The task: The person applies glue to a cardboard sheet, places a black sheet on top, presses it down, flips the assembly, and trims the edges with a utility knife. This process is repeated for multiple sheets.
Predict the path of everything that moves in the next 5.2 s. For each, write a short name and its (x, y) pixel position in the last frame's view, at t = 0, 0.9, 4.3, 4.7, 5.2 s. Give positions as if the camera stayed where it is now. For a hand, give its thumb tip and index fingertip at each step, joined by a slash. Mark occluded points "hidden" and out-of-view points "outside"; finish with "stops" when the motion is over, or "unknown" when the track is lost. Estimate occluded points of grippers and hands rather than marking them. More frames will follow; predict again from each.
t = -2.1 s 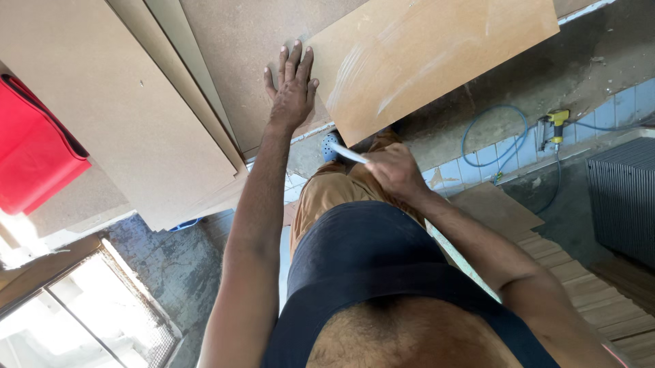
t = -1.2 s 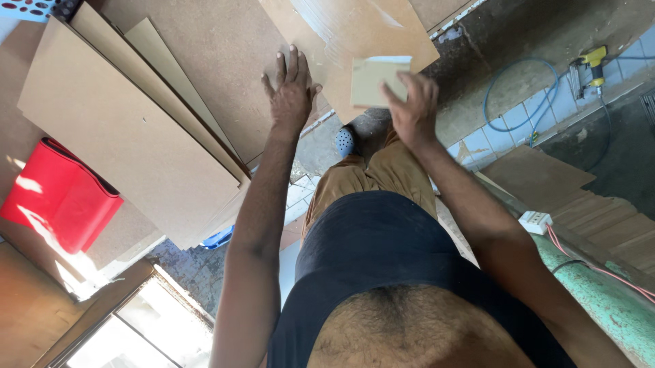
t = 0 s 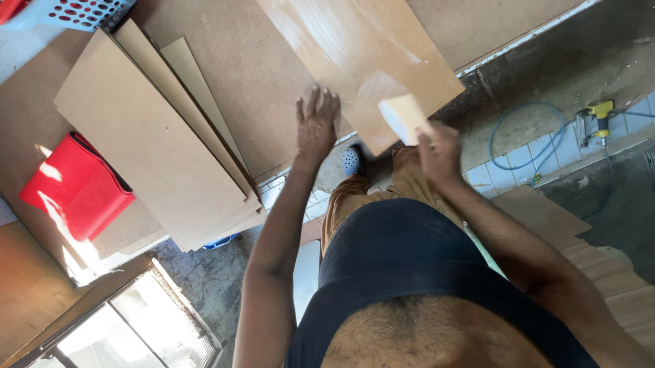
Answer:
brown cardboard sheet: (358, 46) (371, 76) (331, 70) stops
black sheet: hidden hidden hidden outside (544, 13)
small cardboard glue spreader: (405, 119) (396, 138) outside stops
left hand: (323, 115)/(339, 92) (322, 168)/(289, 145) outside outside (407, 31)/(428, 20)
right hand: (419, 130)/(414, 129) (414, 145)/(414, 141) (392, 9)/outside outside (651, 223)/outside

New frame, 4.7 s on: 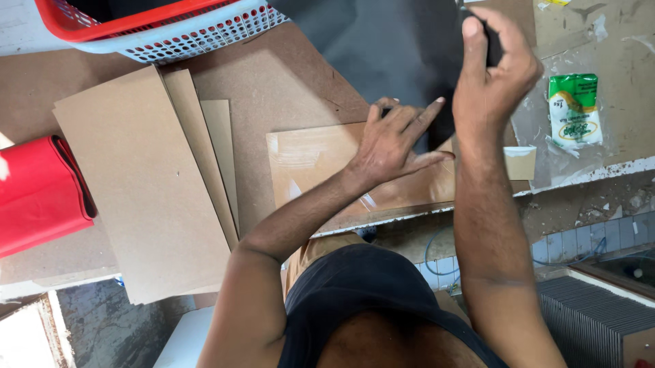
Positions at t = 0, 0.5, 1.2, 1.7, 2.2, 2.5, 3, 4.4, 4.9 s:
black sheet: (384, 46) (617, 232) (462, 263) (404, 283) (435, 280) (411, 270) (379, 226) (375, 197) (371, 196)
left hand: (442, 148)/(443, 97) (507, 205)/(538, 211) (376, 280)/(377, 271) (339, 299)/(332, 292) (365, 284)/(363, 280) (329, 285)/(323, 277) (289, 208)/(284, 208) (283, 173)/(281, 178) (282, 172)/(280, 178)
right hand: (466, 19)/(471, 6) outside (543, 293)/(547, 287) (473, 290)/(474, 285) (500, 262)/(503, 261) (495, 240)/(492, 237) (475, 180)/(473, 180) (458, 144)/(463, 148) (457, 143)/(463, 149)

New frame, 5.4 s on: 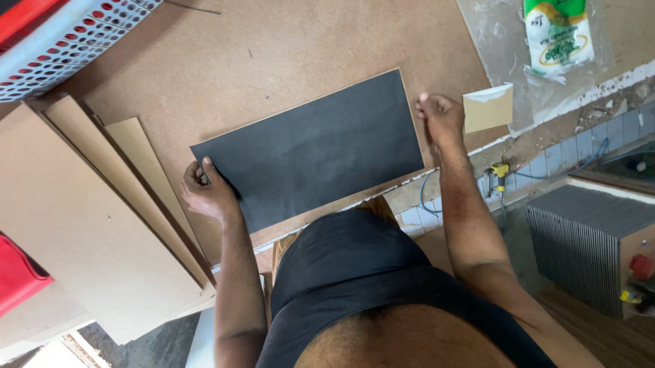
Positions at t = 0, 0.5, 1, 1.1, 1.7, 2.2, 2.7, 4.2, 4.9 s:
black sheet: (312, 151) (320, 149) (320, 149) (320, 149) (320, 149) (320, 149) (320, 149) (319, 157) (194, 206)
left hand: (206, 162)/(198, 169) (230, 172)/(205, 166) (274, 163)/(248, 142) (274, 162)/(248, 141) (274, 163)/(247, 142) (363, 162)/(341, 124) (242, 159)/(199, 139) (252, 204)/(214, 199) (242, 288)/(199, 265)
right hand: (422, 95)/(419, 100) (396, 133)/(421, 112) (318, 148)/(342, 95) (364, 114)/(399, 72) (358, 156)/(387, 108) (389, 134)/(427, 98) (373, 133)/(402, 97) (404, 144)/(435, 117) (364, 106)/(359, 103)

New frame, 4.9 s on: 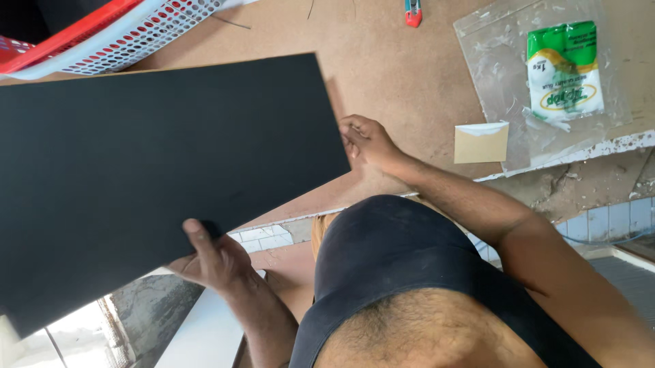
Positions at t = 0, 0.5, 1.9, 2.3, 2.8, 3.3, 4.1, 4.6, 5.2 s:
brown cardboard sheet: (154, 169) (277, 131) (277, 138) (283, 136) (302, 162) (225, 162) (277, 164) stops
teal and red utility knife: (412, 10) hidden (359, 93) (403, 173) (444, 168) (473, 167) (404, 152) (271, 94) (259, 90)
left hand: (178, 244)/(153, 219) (304, 163)/(319, 139) (348, 133)/(331, 76) (354, 129)/(331, 73) (293, 152)/(268, 136) (196, 203)/(155, 194) (305, 156)/(252, 124) (316, 159)/(267, 124) (315, 161)/(267, 126)

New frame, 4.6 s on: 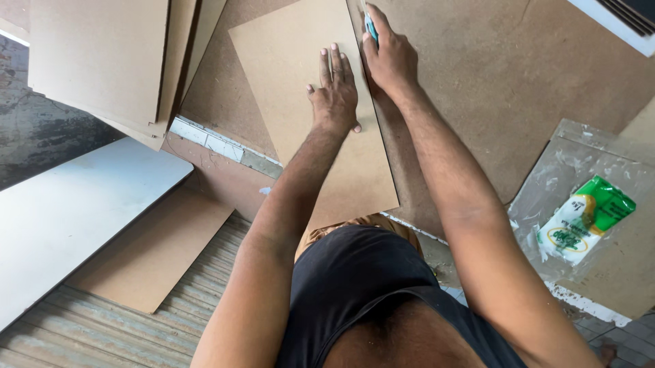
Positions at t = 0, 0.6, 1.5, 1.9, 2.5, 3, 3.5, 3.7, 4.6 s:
brown cardboard sheet: (312, 107) (309, 104) (322, 116) (324, 108) (291, 129) (316, 52) (606, 10) outside outside
teal and red utility knife: (370, 27) (360, 10) (379, 116) (398, 221) (415, 152) (454, 182) stops
left hand: (355, 130)/(340, 54) (351, 130)/(339, 56) (352, 132)/(340, 58) (347, 106)/(329, 47) (273, 207)/(269, 190) (264, 177)/(262, 150) (451, 93)/(457, 69) (584, 54)/outside outside
right hand: (368, 36)/(375, 4) (354, 17)/(356, 4) (383, 132)/(380, 106) (405, 239)/(403, 219) (424, 202)/(437, 181) (587, 202)/(584, 204) outside outside outside

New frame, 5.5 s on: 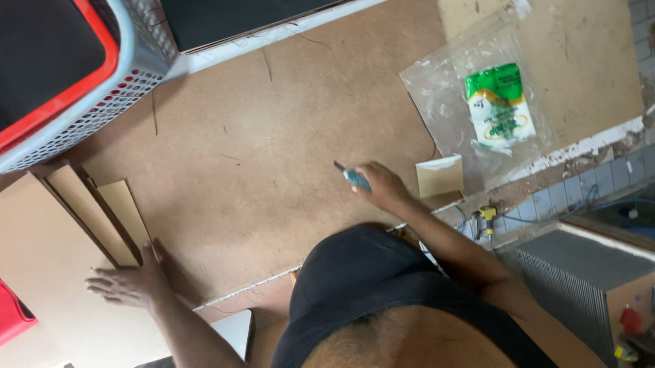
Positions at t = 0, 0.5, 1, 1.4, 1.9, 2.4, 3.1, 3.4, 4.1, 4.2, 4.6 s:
small cardboard glue spreader: (440, 177) (434, 159) (490, 167) (515, 146) hidden hidden (476, 137) (454, 162) (531, 223) (526, 233) (413, 249)
teal and red utility knife: (356, 179) (369, 74) (369, 74) (369, 74) (369, 74) (369, 74) (369, 74) (369, 74) (369, 74) (369, 74) hidden
brown cardboard sheet: (67, 281) (48, 284) (233, 218) (270, 186) (272, 202) (272, 202) (272, 202) (272, 202) (272, 202) (272, 202) (319, 198)
thin black trimmed strip: (415, 151) (415, 151) (415, 151) (415, 151) (415, 151) (415, 151) (415, 151) (415, 151) (454, 269) (421, 257) hidden
left hand: (147, 242)/(93, 270) (131, 286)/(122, 296) (230, 316)/(237, 301) (301, 240)/(299, 228) (505, 96)/(487, 83) (516, 88)/(476, 76) (432, 128)/(421, 102) (317, 178)/(305, 169) (422, 277)/(422, 268) (409, 269)/(409, 258) (255, 252)/(229, 225)
right hand: (352, 184)/(355, 163) (427, 179)/(472, 168) (521, 172)/(521, 165) (528, 159)/(534, 145) (481, 102)/(475, 98) (483, 122)/(479, 117) (506, 152)/(499, 140) (480, 170)/(471, 163) (545, 250)/(540, 230) (541, 264)/(533, 243) (417, 291)/(417, 272)

